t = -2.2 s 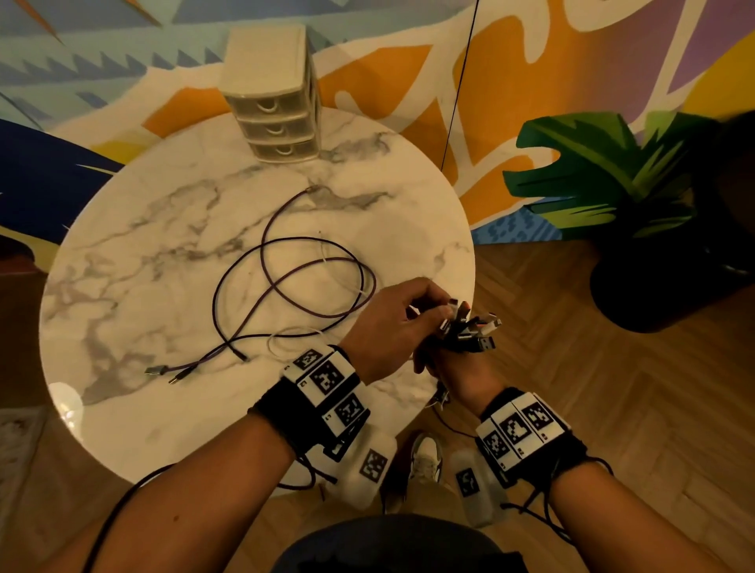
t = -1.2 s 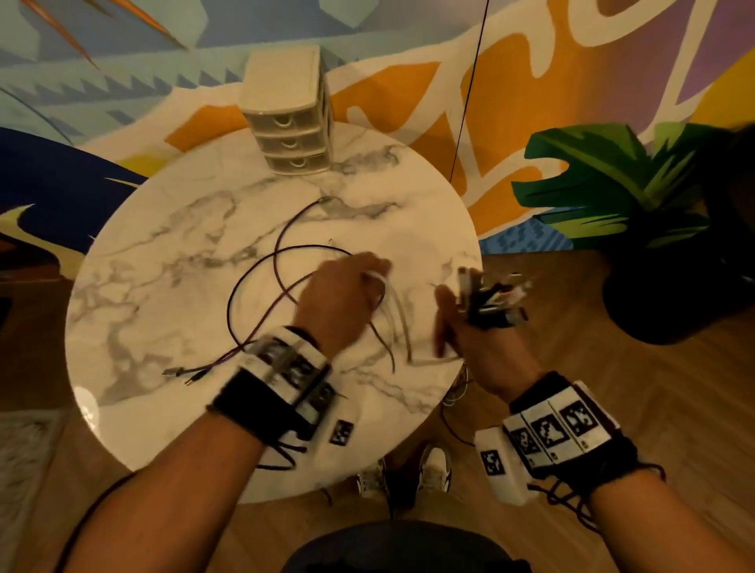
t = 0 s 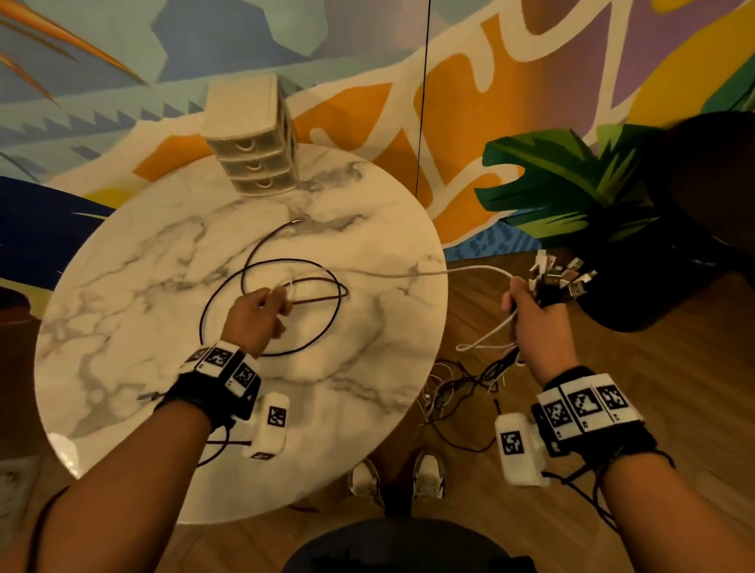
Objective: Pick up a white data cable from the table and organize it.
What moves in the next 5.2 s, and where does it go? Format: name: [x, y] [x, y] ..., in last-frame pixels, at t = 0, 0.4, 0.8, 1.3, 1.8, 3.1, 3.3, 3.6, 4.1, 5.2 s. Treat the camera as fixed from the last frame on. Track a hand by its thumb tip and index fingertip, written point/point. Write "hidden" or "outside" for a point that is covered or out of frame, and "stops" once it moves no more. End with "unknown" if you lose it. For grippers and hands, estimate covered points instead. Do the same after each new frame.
bundle of black and white cables: [551, 289] [531, 292] [633, 302] [686, 311] [691, 255] [577, 264] [592, 250] [582, 229] [560, 242] [575, 178]
white data cable: [401, 274] [405, 202] [458, 321] [504, 394] hidden hidden hidden hidden hidden hidden
left hand: [282, 286]/[289, 312] [322, 199]/[343, 243] [436, 382]/[429, 387] [479, 357]/[486, 348] [635, 319]/[630, 308] [585, 260]/[551, 273] [623, 269]/[558, 278] [621, 233]/[567, 235] [594, 254]/[540, 282] [637, 88]/[662, 86]
right hand: [516, 278]/[508, 308] [503, 285]/[495, 310] [587, 291]/[583, 330] [629, 293]/[629, 339] [634, 226]/[584, 256] [533, 299]/[546, 312] [553, 283]/[560, 279] [563, 277]/[570, 289] [545, 265]/[550, 284] [537, 346]/[540, 372]

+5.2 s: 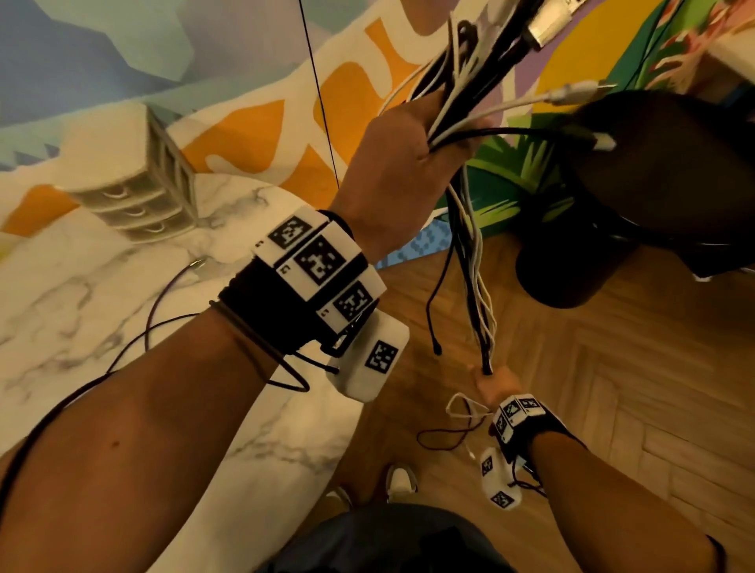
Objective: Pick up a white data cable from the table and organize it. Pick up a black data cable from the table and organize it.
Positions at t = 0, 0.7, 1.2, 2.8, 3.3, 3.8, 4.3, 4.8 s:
bundle of black and white cables: [462, 201] [474, 268] [441, 235] hidden [379, 365] [304, 398] [370, 351] [384, 338]
dark purplish data cable: [159, 301] [159, 301] [159, 301] [159, 301] [159, 301] [84, 398] [184, 377] [207, 359]
left hand: [476, 124]/[493, 126] [477, 284]/[483, 272] [481, 257]/[463, 281] [450, 368]/[443, 366] [244, 379]/[238, 355] [268, 436]/[276, 408] [141, 423]/[142, 408] [153, 401]/[141, 384]
right hand: [468, 363]/[475, 389] [435, 326]/[426, 314] [494, 377]/[499, 377] [421, 362]/[415, 357] [348, 367]/[356, 385] [287, 412]/[290, 433] [338, 352]/[335, 379] [350, 334]/[353, 370]

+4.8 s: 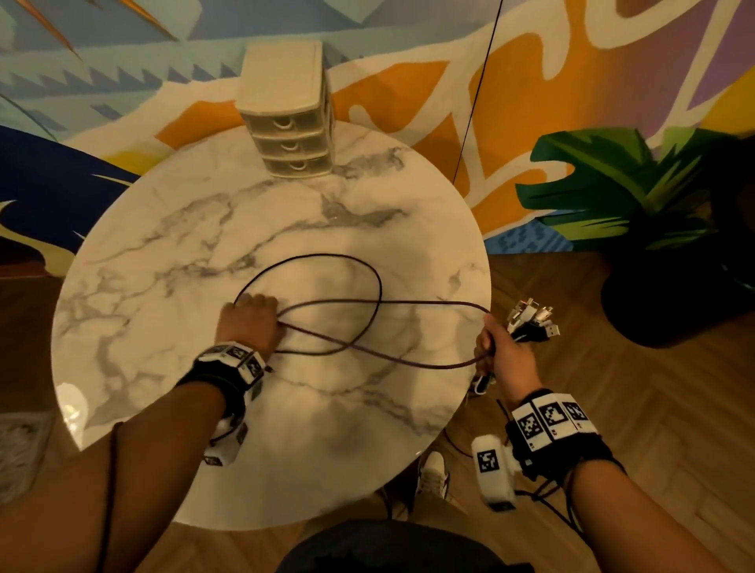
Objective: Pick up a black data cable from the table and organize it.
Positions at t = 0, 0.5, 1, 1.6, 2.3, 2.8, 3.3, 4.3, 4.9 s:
bundle of black and white cables: [527, 327] [447, 338] [484, 294] [489, 300] [507, 285] [522, 273] [488, 281] [600, 285] outside
dark purplish data cable: [425, 302] [381, 300] [420, 354] [432, 362] [423, 372] [406, 323] [381, 276] [400, 159] [536, 344]
left hand: [285, 325]/[274, 307] [278, 217]/[281, 212] [417, 288]/[421, 278] [397, 276]/[401, 277] [451, 266]/[466, 276] [440, 372]/[441, 350] [349, 277]/[338, 288] [314, 202]/[323, 244] [511, 392]/[486, 396]
right hand: [486, 314]/[488, 350] [429, 350]/[429, 364] [444, 285]/[444, 304] [462, 302]/[444, 298] unknown

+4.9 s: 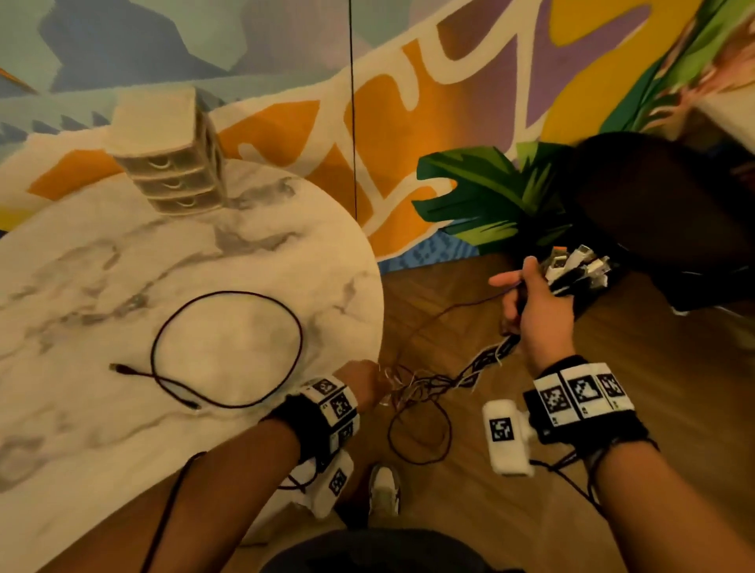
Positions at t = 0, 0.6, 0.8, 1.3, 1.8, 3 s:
bundle of black and white cables: [569, 279] [571, 298] [522, 298] [475, 250] [441, 272] [486, 230]
dark purplish data cable: [419, 331] [450, 383] hidden hidden hidden hidden
left hand: [396, 376]/[380, 386] [416, 384]/[412, 361] [501, 367]/[507, 331] [491, 278]/[459, 299] [510, 156]/[472, 179] [535, 118]/[525, 141]
right hand: [532, 256]/[494, 283] [531, 277]/[488, 303] [480, 281]/[455, 299] [418, 330]/[425, 339] [445, 354]/[456, 377] [457, 375]/[461, 403]

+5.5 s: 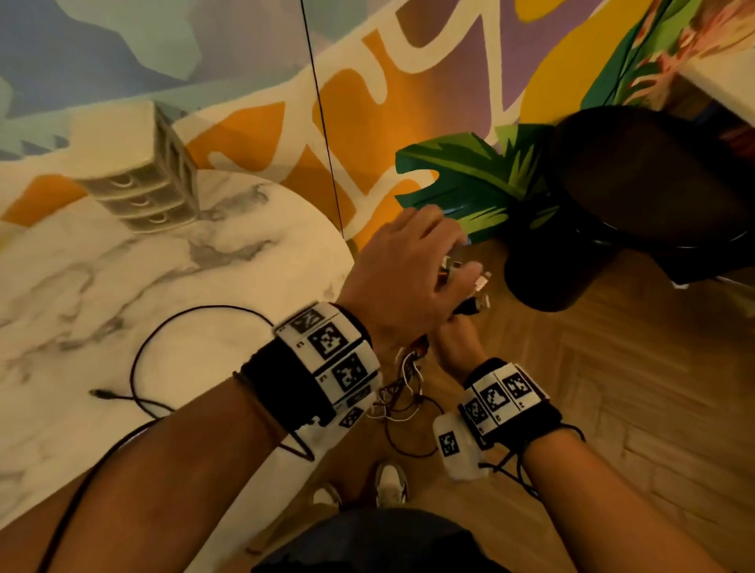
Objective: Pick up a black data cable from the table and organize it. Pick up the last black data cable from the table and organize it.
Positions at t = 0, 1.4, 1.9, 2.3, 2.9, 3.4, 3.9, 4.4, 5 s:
bundle of black and white cables: [468, 295] [381, 387] [405, 323] [398, 314] [401, 299] [389, 333] [385, 311] [439, 306] [443, 283]
black data cable: [224, 306] [224, 306] [224, 306] [224, 306] [224, 306] [223, 304] [287, 301] [349, 273] [374, 299]
left hand: [474, 259]/[457, 249] [425, 302]/[424, 271] [429, 315]/[416, 273] [428, 337]/[412, 283] [424, 310]/[420, 304] [238, 422]/[237, 395] [294, 373]/[291, 368] [233, 268]/[216, 277] [362, 286]/[354, 298]
right hand: [417, 297]/[406, 315] [333, 334]/[371, 315] [346, 381]/[366, 347] [376, 320]/[369, 316] [377, 324]/[368, 310] [363, 347]/[374, 379] [354, 318]/[334, 346] [414, 307]/[412, 349] [396, 279]/[383, 287]

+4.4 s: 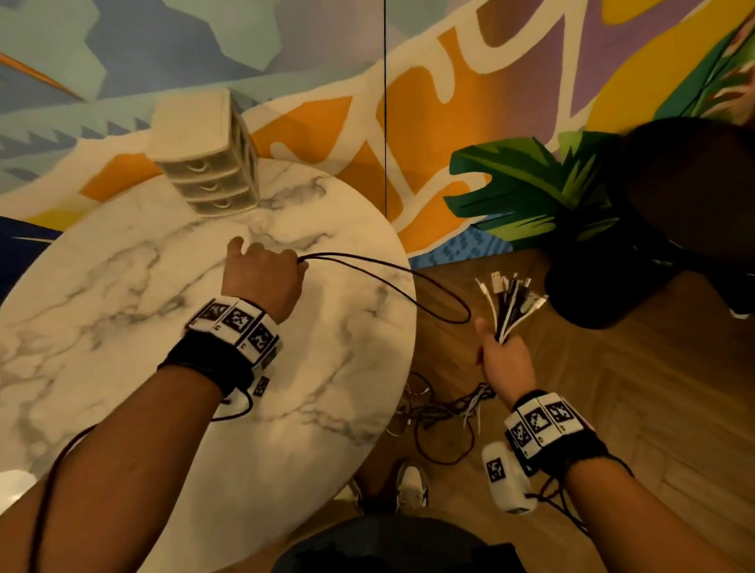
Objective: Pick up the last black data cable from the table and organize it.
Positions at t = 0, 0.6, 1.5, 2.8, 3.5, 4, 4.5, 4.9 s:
bundle of black and white cables: [506, 317] [528, 297] [520, 292] [647, 285] [566, 303] [551, 247] [500, 309] [479, 302]
black data cable: [413, 274] [458, 306] [331, 279] [479, 329] hidden hidden hidden hidden
left hand: [304, 260]/[285, 267] [441, 291]/[429, 303] [431, 327]/[459, 295] [506, 249]/[497, 268] [598, 341]/[588, 331] [629, 271]/[596, 295] [588, 217]/[572, 214] [565, 143]/[538, 163]
right hand: [479, 315]/[473, 358] [480, 288]/[460, 294] [471, 286]/[467, 334] [580, 271]/[586, 324] [520, 332]/[519, 339] [489, 355]/[505, 378] [499, 370]/[502, 396] [498, 396]/[512, 409]

